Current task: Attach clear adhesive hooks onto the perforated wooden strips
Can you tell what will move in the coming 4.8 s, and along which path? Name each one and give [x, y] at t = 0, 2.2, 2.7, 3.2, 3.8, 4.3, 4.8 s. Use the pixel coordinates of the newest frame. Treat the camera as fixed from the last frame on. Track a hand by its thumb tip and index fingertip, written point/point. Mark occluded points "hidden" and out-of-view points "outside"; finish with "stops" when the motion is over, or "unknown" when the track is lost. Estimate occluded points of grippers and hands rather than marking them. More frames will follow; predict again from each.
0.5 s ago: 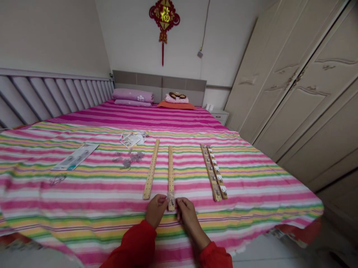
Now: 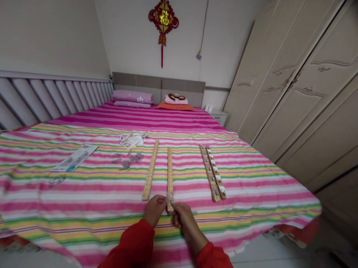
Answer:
left hand: [170, 199]/[166, 200] [166, 183]/[168, 196] unknown
right hand: [173, 202]/[172, 208] [172, 206]/[172, 212] [172, 205]/[172, 212] [171, 206]/[172, 212] [172, 205]/[172, 213] [180, 206]/[177, 213] [182, 203]/[180, 210]

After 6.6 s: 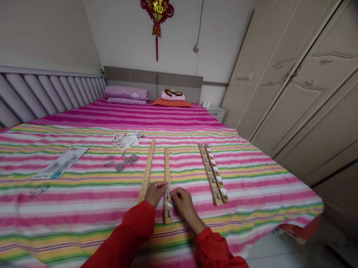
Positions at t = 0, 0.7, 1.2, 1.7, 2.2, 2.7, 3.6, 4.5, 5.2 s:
clear adhesive hook: hidden hidden hidden hidden hidden hidden [120, 174] [168, 183] [168, 179]
right hand: [173, 192]/[173, 198] [172, 192]/[174, 198] [172, 192]/[174, 199] [171, 193]/[172, 195] [171, 193]/[171, 188] [172, 190]/[172, 189] [173, 190]/[173, 190] [172, 183]/[173, 185] [171, 177]/[172, 181]

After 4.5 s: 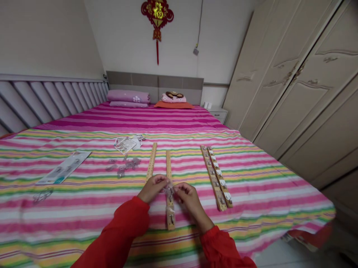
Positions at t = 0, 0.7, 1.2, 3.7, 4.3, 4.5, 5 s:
clear adhesive hook: hidden hidden hidden hidden [164, 184] [168, 186] [169, 178]
right hand: [174, 187]/[175, 189] [173, 181]/[174, 185] [173, 182]/[175, 185] [174, 178]/[177, 186] [177, 179]/[177, 183] [175, 179]/[174, 181] [173, 179]/[174, 176]

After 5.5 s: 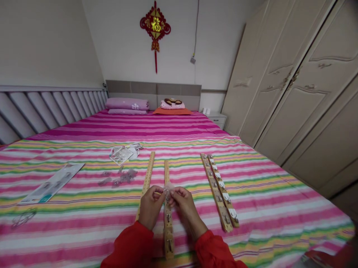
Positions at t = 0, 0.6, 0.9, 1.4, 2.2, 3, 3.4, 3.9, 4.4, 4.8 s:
clear adhesive hook: [168, 192] [168, 184] [168, 183] [168, 185] stops
clear adhesive hook: hidden hidden hidden hidden hidden hidden hidden [123, 181] [124, 189] [134, 192]
left hand: [167, 191]/[165, 194] [167, 183]/[166, 184] [167, 180]/[165, 181] [167, 182]/[164, 184] [166, 184]/[166, 181] [166, 182]/[167, 179] [131, 176]/[127, 177] [125, 183]/[124, 186] [122, 193]/[122, 191] [131, 192]/[131, 189]
right hand: [171, 190]/[171, 193] [171, 183]/[173, 185] [171, 182]/[172, 181] [170, 182]/[169, 182] [170, 184]/[170, 181] [170, 183]/[172, 181] [172, 180]/[172, 184] [173, 180]/[173, 184] [175, 181]/[175, 185] [173, 184]/[175, 189]

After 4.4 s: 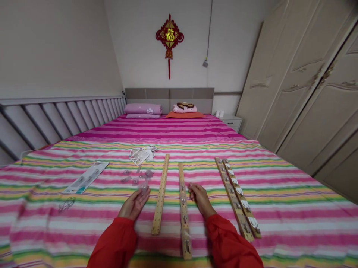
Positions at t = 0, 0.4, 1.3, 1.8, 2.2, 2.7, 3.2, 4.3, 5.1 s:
perforated wooden strip: [183, 205] [183, 205] [183, 205] [183, 205] [183, 205] [183, 205] [183, 205] [184, 207] [184, 218]
clear adhesive hook: [144, 188] [153, 191] [176, 203] [182, 186] [183, 173] [182, 175] [182, 176] [181, 185] [181, 185]
left hand: [142, 191]/[142, 189] [151, 191]/[151, 188] [169, 195]/[170, 202] [180, 183]/[178, 181] [183, 171]/[181, 170] [180, 173]/[179, 173] [180, 174]/[178, 174] [178, 175]/[177, 177] [178, 189]/[178, 189]
right hand: [190, 183]/[190, 188] [189, 186]/[190, 191] [182, 198]/[178, 197] [185, 186]/[186, 187] [186, 174]/[188, 176] [184, 175]/[187, 179] [185, 177]/[187, 180] [187, 176]/[188, 184] [186, 191]/[187, 202]

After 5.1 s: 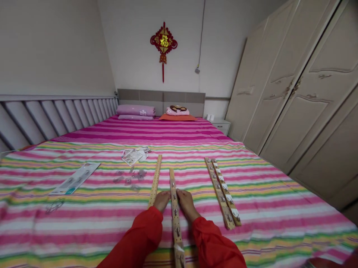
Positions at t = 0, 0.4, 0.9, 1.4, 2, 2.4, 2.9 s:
clear adhesive hook: [135, 188] [134, 189] [135, 186] [164, 191] [176, 208] [172, 194] [173, 174]
left hand: [170, 187]/[170, 187] [133, 185]/[131, 185] [137, 186]/[135, 185] [159, 197]/[161, 196] [172, 211]/[172, 210] [172, 191]/[172, 184] [172, 171]/[170, 169]
right hand: [177, 189]/[178, 198] [179, 189]/[179, 197] [180, 188]/[178, 193] [178, 186]/[176, 192] [178, 203]/[178, 205] [178, 195]/[178, 196] [176, 173]/[178, 176]

